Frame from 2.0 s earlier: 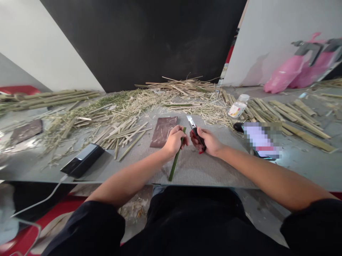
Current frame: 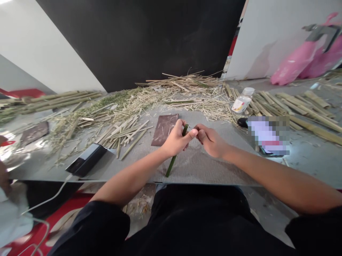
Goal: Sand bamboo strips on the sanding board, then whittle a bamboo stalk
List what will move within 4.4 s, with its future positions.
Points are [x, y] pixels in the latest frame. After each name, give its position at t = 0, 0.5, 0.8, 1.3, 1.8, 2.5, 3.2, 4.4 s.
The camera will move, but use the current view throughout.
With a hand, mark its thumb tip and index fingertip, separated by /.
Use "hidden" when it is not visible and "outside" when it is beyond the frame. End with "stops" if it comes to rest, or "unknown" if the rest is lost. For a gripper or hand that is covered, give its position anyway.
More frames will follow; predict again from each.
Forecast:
red utility knife: [202, 138] [205, 149] [206, 148] [206, 148] [203, 148] [207, 148] [204, 148] [204, 147]
left hand: [198, 129]/[187, 129] [200, 137]/[190, 135] [201, 138]/[189, 135] [201, 138]/[190, 138] [198, 135]/[189, 136] [201, 142]/[192, 137] [196, 135]/[190, 136] [195, 131]/[190, 135]

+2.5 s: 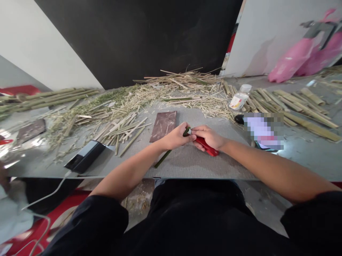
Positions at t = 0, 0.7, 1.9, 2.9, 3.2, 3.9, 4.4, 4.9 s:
left hand: [198, 138]/[190, 133] [193, 131]/[187, 133] [192, 128]/[187, 131] [192, 130]/[186, 133] [193, 131]/[186, 131] [194, 133]/[188, 133] [190, 129]/[185, 131] [196, 133]/[188, 131]

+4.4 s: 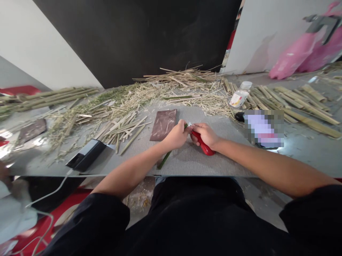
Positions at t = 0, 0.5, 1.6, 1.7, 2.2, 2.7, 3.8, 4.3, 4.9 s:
red utility knife: [201, 142] [205, 141] [205, 140] [205, 140] [202, 141] [205, 141] [200, 143] [234, 134] [273, 122]
left hand: [190, 127]/[185, 129] [196, 131]/[188, 130] [195, 132]/[189, 131] [195, 132]/[189, 131] [194, 127]/[187, 129] [196, 131]/[190, 131] [190, 128]/[185, 130] [193, 128]/[184, 127] [189, 125]/[181, 125]

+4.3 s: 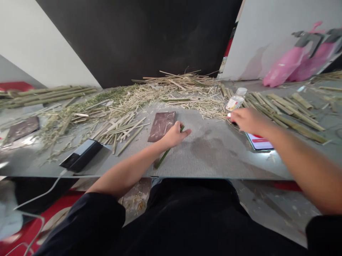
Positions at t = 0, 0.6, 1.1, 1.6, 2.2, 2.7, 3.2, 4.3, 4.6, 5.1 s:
green bamboo strip: [169, 147] [167, 146] [167, 146] [167, 146] [168, 147] [169, 147] [169, 147] [173, 153] [172, 153] [173, 156]
red utility knife: [229, 137] [265, 127] [270, 132] [274, 134] [281, 139] [281, 148] [287, 147] [208, 148] stops
left hand: [191, 130]/[182, 129] [186, 127]/[179, 127] [187, 128]/[179, 127] [187, 128]/[180, 127] [188, 129]/[181, 128] [189, 130]/[181, 129] [188, 133]/[182, 129] [189, 140]/[190, 134] [197, 144]/[191, 137] [199, 138]/[190, 137]

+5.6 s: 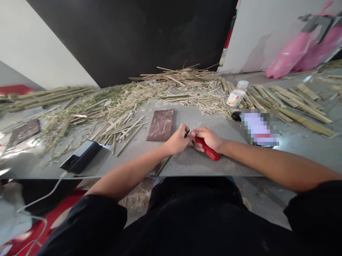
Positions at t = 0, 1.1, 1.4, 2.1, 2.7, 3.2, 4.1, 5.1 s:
left hand: [195, 133]/[187, 134] [200, 138]/[188, 133] [201, 138]/[190, 135] [200, 135]/[188, 133] [198, 132]/[188, 135] [201, 136]/[190, 135] stops

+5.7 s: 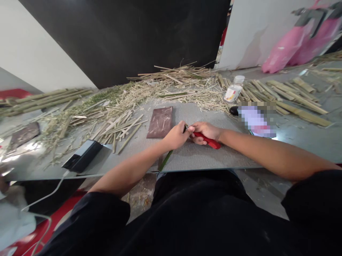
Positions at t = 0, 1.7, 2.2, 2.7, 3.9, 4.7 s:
pale flat bamboo strip: hidden hidden hidden hidden [119, 112] [132, 133]

